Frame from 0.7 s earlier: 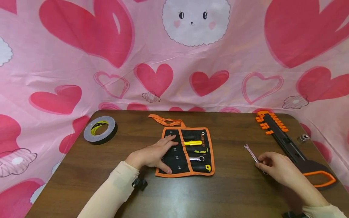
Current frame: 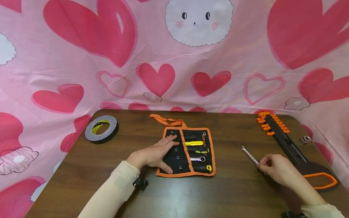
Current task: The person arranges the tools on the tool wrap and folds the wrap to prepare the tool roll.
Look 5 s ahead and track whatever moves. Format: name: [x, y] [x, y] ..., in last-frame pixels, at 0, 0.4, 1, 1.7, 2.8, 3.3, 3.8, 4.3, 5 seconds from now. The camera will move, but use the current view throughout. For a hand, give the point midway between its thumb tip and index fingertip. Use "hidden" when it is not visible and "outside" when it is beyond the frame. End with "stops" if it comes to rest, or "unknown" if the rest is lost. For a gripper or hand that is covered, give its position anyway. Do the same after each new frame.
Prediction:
small silver combination wrench: [254, 159] [254, 158] [251, 153] [239, 145] [215, 136] [208, 134] [200, 133] [195, 133] [192, 132]
right hand: [261, 168] [260, 167] [259, 158] [248, 151] [222, 140] [215, 138] [208, 136] [203, 136] [199, 132]

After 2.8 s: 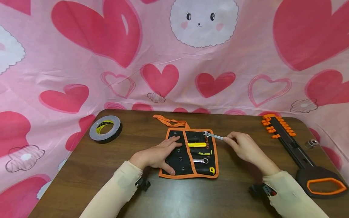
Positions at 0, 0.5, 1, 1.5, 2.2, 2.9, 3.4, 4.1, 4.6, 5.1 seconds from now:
small silver combination wrench: [219, 137] [211, 135] [203, 135] [198, 134] [196, 133] [192, 133] [190, 133] stops
right hand: [226, 142] [219, 140] [211, 138] [207, 137] [202, 134] [200, 134] [198, 133] [196, 134] [193, 133] [199, 131]

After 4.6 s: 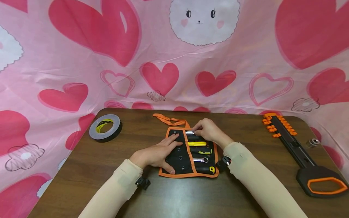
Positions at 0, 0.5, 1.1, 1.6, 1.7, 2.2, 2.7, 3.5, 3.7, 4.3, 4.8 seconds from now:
right hand: [193, 132] [199, 131] [215, 143] [212, 170] [210, 173] [208, 176] [208, 171] [210, 160] [210, 160] [210, 158] [207, 160]

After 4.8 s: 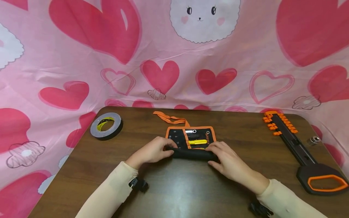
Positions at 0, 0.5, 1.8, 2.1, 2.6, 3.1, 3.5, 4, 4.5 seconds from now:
black tool wrap with orange trim: [191, 144] [191, 143] [190, 140] [190, 141] [190, 139] [191, 137] [190, 136] [190, 135] [193, 135]
left hand: [175, 153] [176, 149] [172, 143] [172, 142] [173, 137] [174, 136] [174, 133] [173, 133] [179, 130]
right hand: [207, 158] [207, 151] [208, 141] [205, 144] [205, 141] [205, 136] [205, 132] [205, 132] [209, 134]

